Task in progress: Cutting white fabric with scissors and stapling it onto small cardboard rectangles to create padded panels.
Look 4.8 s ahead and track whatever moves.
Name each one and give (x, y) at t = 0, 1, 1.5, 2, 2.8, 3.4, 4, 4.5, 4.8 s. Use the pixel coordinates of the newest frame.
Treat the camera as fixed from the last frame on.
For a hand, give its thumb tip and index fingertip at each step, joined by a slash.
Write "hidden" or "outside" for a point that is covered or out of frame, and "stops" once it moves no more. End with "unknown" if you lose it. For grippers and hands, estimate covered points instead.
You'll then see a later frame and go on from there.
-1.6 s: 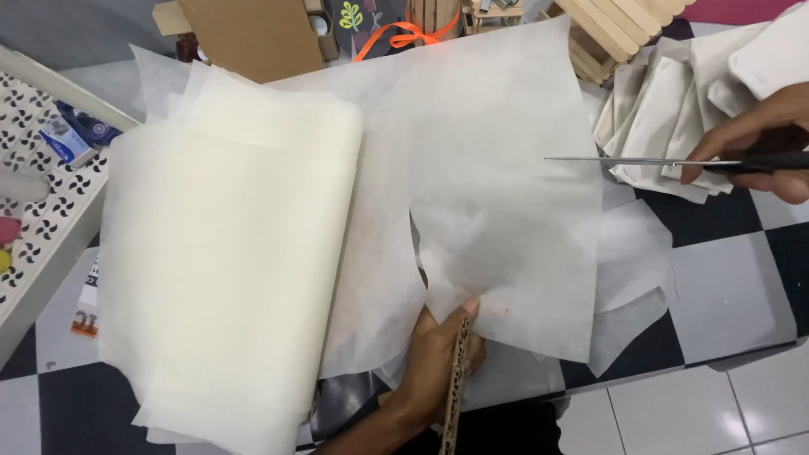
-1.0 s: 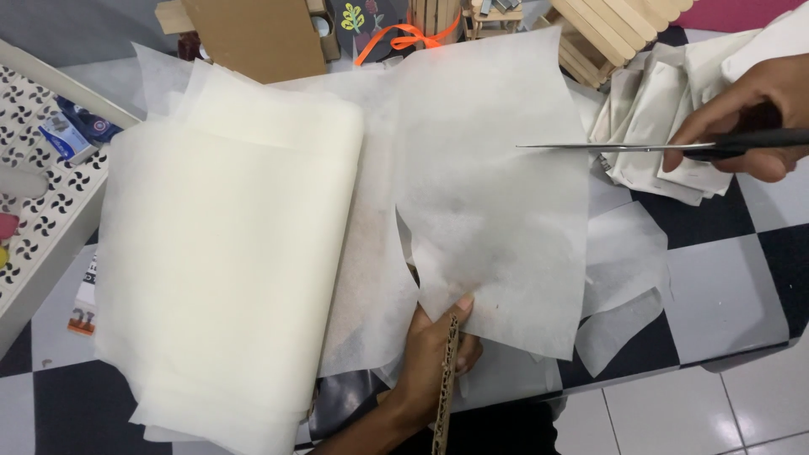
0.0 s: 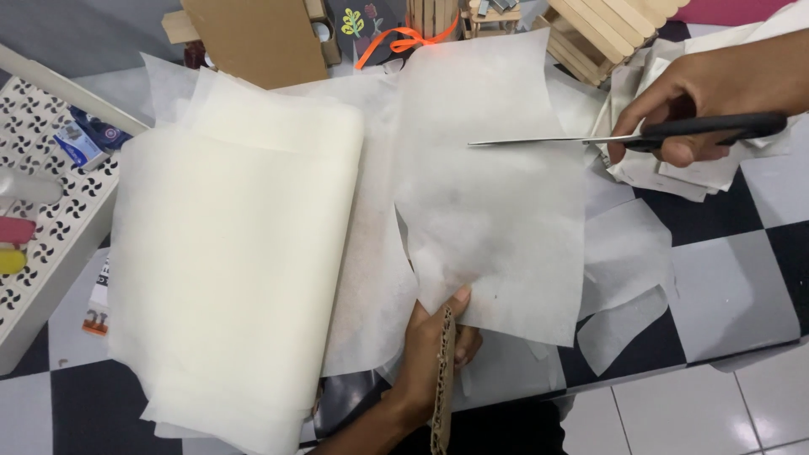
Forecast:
black-handled scissors: (632, 138) (612, 128) (615, 132) (622, 128) (615, 130) (611, 129) (599, 135) (583, 141) (568, 144)
small brown cardboard rectangle: (444, 377) (322, 444) (287, 223) (303, 216) stops
white fabric square: (493, 240) (490, 227) (490, 227) (511, 220) (524, 253) (521, 249) (512, 251) (513, 257) (509, 262)
left hand: (470, 289)/(458, 298) (334, 255)/(355, 290) (398, 173)/(394, 222) (471, 283)/(452, 244) (443, 257)/(437, 239) (440, 239)/(433, 242) (446, 239)/(413, 182) stops
right hand: (664, 176)/(617, 173) (627, 163)/(603, 154) (635, 167)/(599, 156) (644, 170)/(604, 147) (640, 168)/(600, 151) (637, 165)/(609, 161) (622, 168)/(596, 157) (616, 169)/(578, 154) (589, 177)/(558, 154)

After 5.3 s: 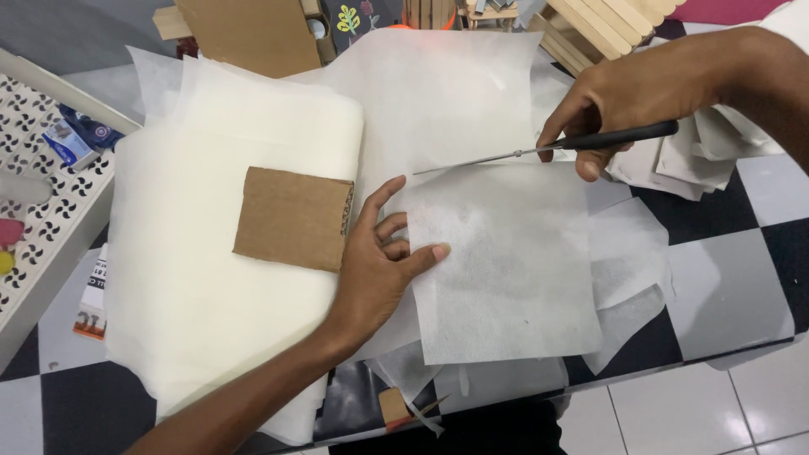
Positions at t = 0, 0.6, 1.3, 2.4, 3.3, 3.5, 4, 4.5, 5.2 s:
black-handled scissors: (550, 148) (544, 149) (532, 153) (513, 160) (677, 77) (642, 272) (507, 281) (488, 271) (476, 244)
white fabric square: (503, 265) (501, 267) (503, 264) (500, 269) (537, 201) (519, 197) (515, 186) stops
left hand: (445, 249)/(402, 178) (446, 251)/(403, 177) (446, 250)/(382, 167) (452, 251)/(386, 168) (439, 196)/(393, 136) (440, 186)/(403, 136) (421, 174)/(425, 140) (432, 184)/(418, 150) (384, 121)/(397, 106)
right hand: (571, 183)/(546, 157) (573, 186)/(546, 162) (560, 187)/(534, 173) (540, 194)/(516, 176) (639, 147)/(654, 61) (644, 387)/(612, 278) (499, 320)/(486, 301) (464, 294)/(467, 290) (458, 273)/(460, 267)

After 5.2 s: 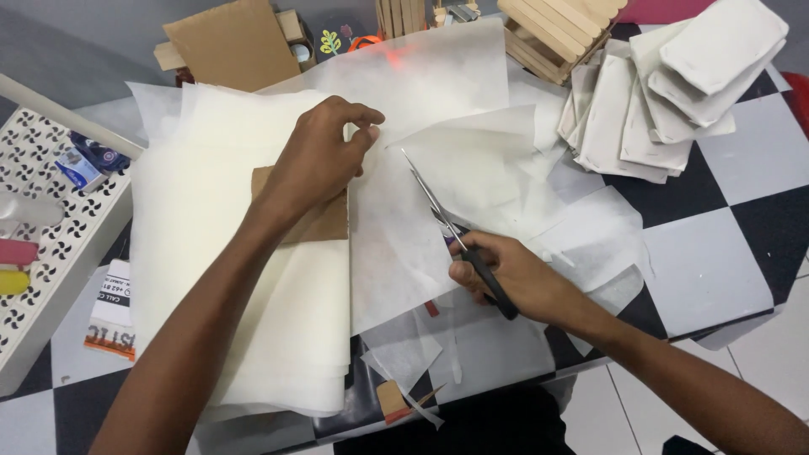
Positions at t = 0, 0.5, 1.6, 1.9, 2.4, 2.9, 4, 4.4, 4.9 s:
black-handled scissors: (460, 240) (432, 231) (413, 213) (421, 214) (456, 238) (504, 142) (480, 172) stops
small brown cardboard rectangle: (311, 217) (311, 217) (311, 217) (311, 217) (311, 217) (311, 217) (311, 217) (222, 257) (72, 132)
white fabric square: (474, 164) (474, 164) (474, 164) (474, 164) (474, 164) (474, 164) (382, 144) (373, 143) (385, 161)
large folded bolt of white fabric: (234, 249) (234, 249) (234, 249) (225, 249) (241, 256) (251, 273) (201, 264) stops
left hand: (365, 131)/(377, 117) (369, 142)/(375, 127) (372, 143)/(379, 139) (376, 143)/(382, 141) (341, 153)/(346, 151) (225, 168)/(238, 171) (197, 213)/(190, 191) (220, 249)/(197, 225) (24, 132)/outside
right hand: (444, 267)/(448, 264) (430, 264)/(432, 246) (403, 248)/(417, 234) (412, 246)/(420, 236) (459, 283)/(453, 266) (482, 187)/(496, 149) (403, 231)/(400, 186) (412, 186)/(414, 191) (462, 77)/(469, 82)

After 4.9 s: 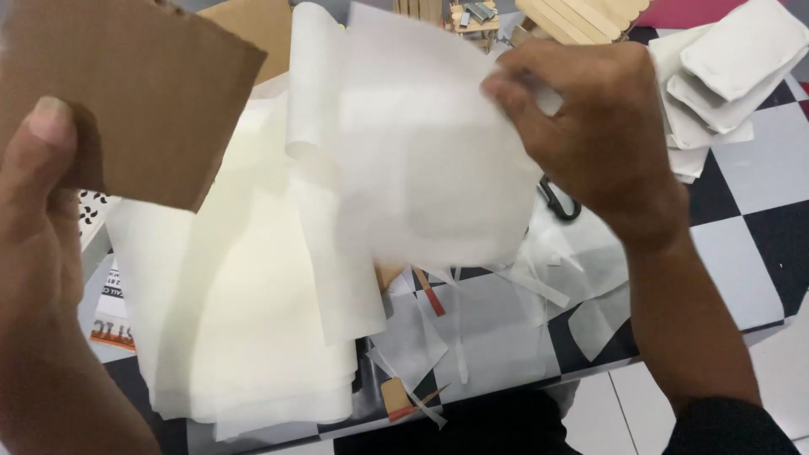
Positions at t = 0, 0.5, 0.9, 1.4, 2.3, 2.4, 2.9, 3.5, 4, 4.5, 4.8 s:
small brown cardboard rectangle: (133, 101) (362, 24) (431, 91) (423, 96) (403, 81) (404, 86) (398, 90) (421, 120) (413, 25) (386, 4) (370, 12)
white fabric square: (436, 145) (386, 175) (450, 85) (435, 93) (409, 71) (403, 75) (392, 79) (419, 117) (379, 29) (341, 9) (328, 21)
left hand: (51, 112)/(20, 54) (340, 51)/(277, 41) (394, 151)/(372, 97) (397, 109)/(395, 70) (373, 92)/(363, 114) (375, 92)/(341, 136) (370, 96)/(343, 143) (385, 110)/(378, 125) (346, 60)/(338, 67) (392, 74)/(391, 69) (388, 77)/(367, 60)
right hand: (488, 71)/(495, 77) (448, 109)/(468, 104) outside (473, 12)/(494, 7) unknown

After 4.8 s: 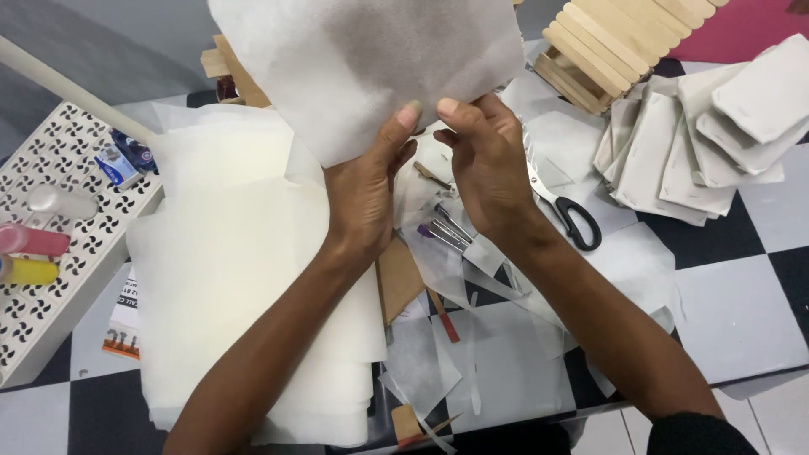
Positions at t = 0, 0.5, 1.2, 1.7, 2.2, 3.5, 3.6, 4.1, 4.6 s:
small brown cardboard rectangle: (411, 48) (424, 63) (403, 50) (391, 59) (398, 72) (448, 133) (452, 126) (453, 114) (457, 94)
white fabric square: (373, 61) (387, 58) (378, 60) (366, 69) (379, 72) (440, 126) (437, 116) (445, 109) (442, 98)
left hand: (424, 112)/(401, 91) (374, 108)/(358, 74) (406, 120)/(392, 110) (400, 125)/(385, 100) (382, 121)/(379, 118) (373, 116)/(361, 100) (370, 115)/(357, 100) (374, 114)/(346, 106) (371, 109)/(342, 100)
right hand: (441, 102)/(442, 96) (451, 90)/(438, 80) (457, 102)/(449, 65) (462, 102)/(453, 106) (465, 100)/(484, 127) (504, 107)/(503, 101) (504, 103)/(502, 95) (521, 78)/(515, 87) (524, 72)/(522, 89)

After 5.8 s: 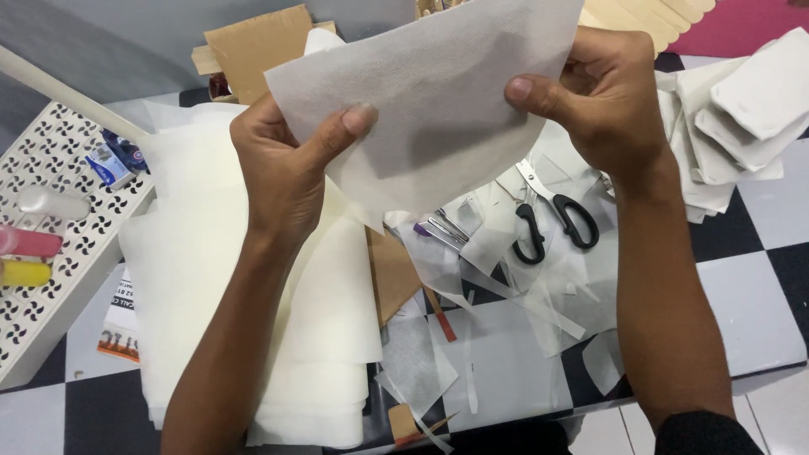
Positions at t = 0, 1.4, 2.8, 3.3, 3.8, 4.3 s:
small brown cardboard rectangle: (442, 111) (432, 111) (408, 135) (428, 57) (413, 68) (399, 70)
white fabric square: (427, 104) (422, 107) (395, 131) (391, 69) (365, 67) (366, 77)
left hand: (360, 112)/(347, 107) (351, 108)/(346, 102) (351, 98)/(339, 117) (388, 159)/(423, 167) (426, 130)/(432, 132) (413, 128)/(397, 118)
right hand: (508, 86)/(507, 73) (503, 97)/(497, 79) (480, 142)/(461, 110) (481, 82)/(480, 83) (434, 115)/(433, 119) (434, 129)/(437, 126)

